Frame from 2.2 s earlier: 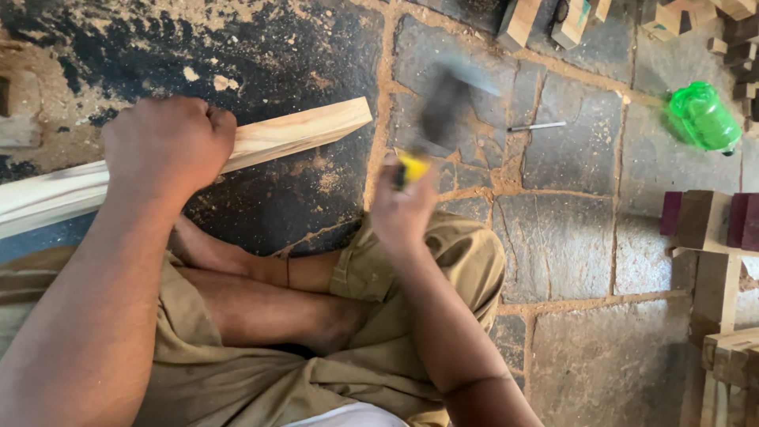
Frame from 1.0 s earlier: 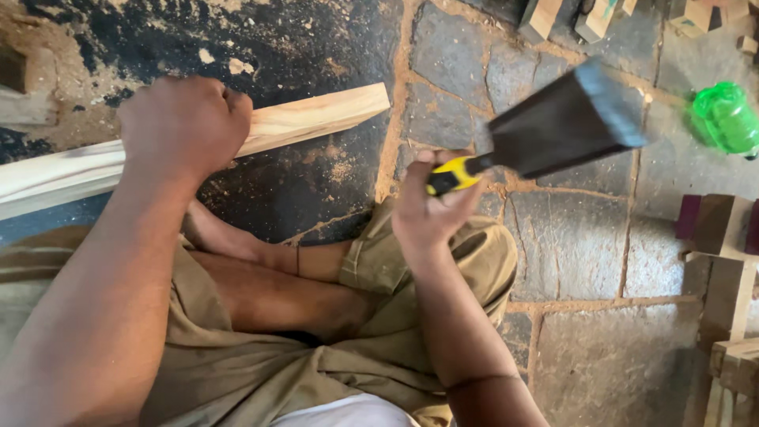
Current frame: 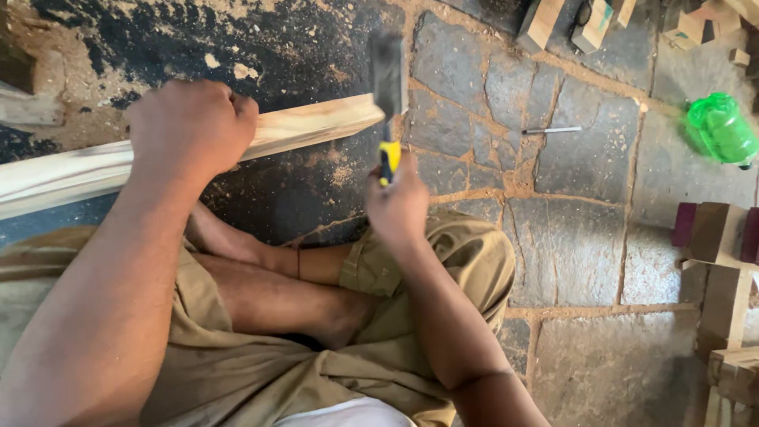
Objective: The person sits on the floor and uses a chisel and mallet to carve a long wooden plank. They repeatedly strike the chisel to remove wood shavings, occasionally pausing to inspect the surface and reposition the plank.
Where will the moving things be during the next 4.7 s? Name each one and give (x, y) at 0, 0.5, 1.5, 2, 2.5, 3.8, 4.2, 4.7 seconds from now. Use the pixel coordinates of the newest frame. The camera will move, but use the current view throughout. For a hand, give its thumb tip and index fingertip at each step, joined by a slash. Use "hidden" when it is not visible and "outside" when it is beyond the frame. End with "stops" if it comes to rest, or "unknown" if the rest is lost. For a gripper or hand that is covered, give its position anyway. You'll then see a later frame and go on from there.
wide chisel with yellow and black handle: (389, 107) (440, 106) (493, 153) (379, 124) (391, 105) (386, 99) (381, 107) (403, 96)
left hand: (246, 102)/(224, 115) (244, 100)/(224, 115) (248, 102)/(226, 118) (242, 107)/(221, 120) (238, 106)/(218, 118) (243, 103)/(222, 119) (243, 101)/(223, 117) (261, 108)/(228, 118)
right hand: (378, 171)/(392, 159) (402, 165)/(418, 157) (407, 163)/(421, 162) (384, 171)/(391, 168) (383, 166)/(398, 156) (376, 166)/(390, 156) (364, 174)/(379, 161) (382, 170)/(390, 159)

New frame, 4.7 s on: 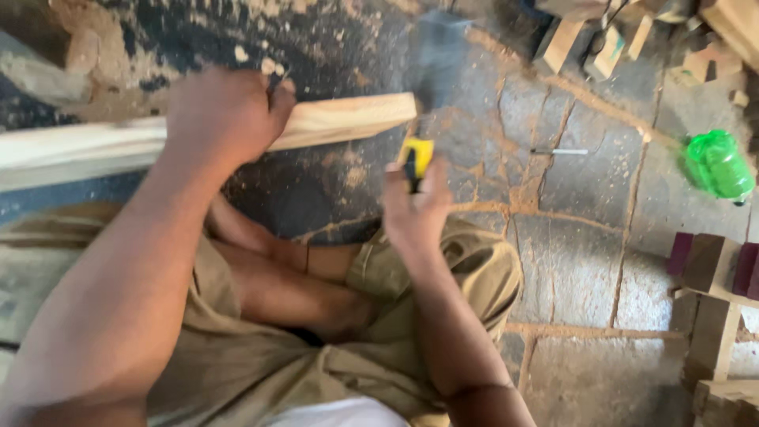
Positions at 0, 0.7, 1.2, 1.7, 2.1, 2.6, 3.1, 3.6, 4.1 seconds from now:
long pale wooden plank: (298, 125) (285, 121) (288, 123) (285, 121) (283, 119) (281, 124) (283, 121) (284, 116) (283, 113)
wide chisel with yellow and black handle: (428, 104) (505, 161) (464, 159) (397, 117) (397, 109) (447, 107) (497, 141) (401, 124) (386, 101)
left hand: (289, 101)/(253, 107) (282, 145)/(255, 122) (283, 142)/(261, 120) (282, 143)/(256, 119) (276, 142)/(255, 119) (275, 142)/(250, 121) (279, 141)/(253, 119) (279, 138)/(255, 117) (275, 134)/(257, 112)
right hand: (399, 174)/(408, 163) (403, 168)/(409, 164) (394, 166)/(405, 163) (389, 163)/(395, 164) (383, 158)/(390, 155) (392, 157)/(401, 155) (390, 155)/(398, 153) (373, 159)/(380, 155) (376, 161)/(383, 150)

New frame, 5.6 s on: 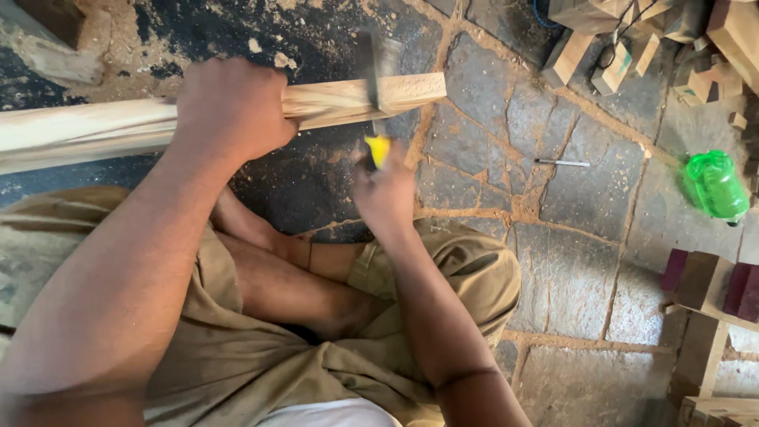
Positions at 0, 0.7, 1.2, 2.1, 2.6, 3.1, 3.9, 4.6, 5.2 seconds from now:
long pale wooden plank: (295, 104) (306, 108) (313, 107) (305, 110) (309, 109) (312, 108) (367, 117) (372, 127) (313, 119)
wide chisel with yellow and black handle: (375, 101) (517, 125) (384, 99) (412, 89) (484, 116) (524, 155) (586, 174) (486, 141) (419, 116)
left hand: (286, 125)/(268, 100) (309, 126)/(285, 106) (299, 67)/(259, 96) (291, 76)/(255, 98) (291, 76)/(258, 96) (293, 73)/(257, 92) (359, 161)/(328, 102) (365, 98)/(329, 106) (289, 82)/(259, 97)
right hand: (370, 154)/(388, 140) (423, 150)/(439, 148) (383, 151)/(392, 141) (393, 152)/(404, 138) (410, 158)/(420, 157) (426, 160)/(440, 161) (491, 185)/(515, 187) (429, 191)/(449, 182) (416, 165)/(424, 158)

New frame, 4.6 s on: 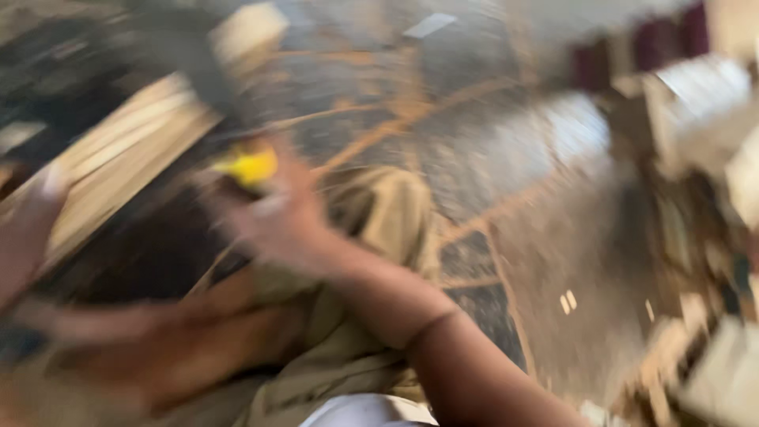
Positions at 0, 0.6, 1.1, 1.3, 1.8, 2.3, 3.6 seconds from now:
long pale wooden plank: (107, 166) (43, 201) (37, 208) (36, 211) stops
wide chisel with yellow and black handle: (219, 101) (148, 117) (159, 98) (297, 72) (182, 91) (173, 104) (192, 95)
left hand: (46, 152)/(35, 179) outside outside outside stops
right hand: (208, 191)/(220, 168) (197, 165)/(193, 155) (201, 174)/(201, 157) (209, 144)/(218, 135) (194, 155)/(195, 134) (215, 175)/(208, 155) (201, 169)/(209, 157)

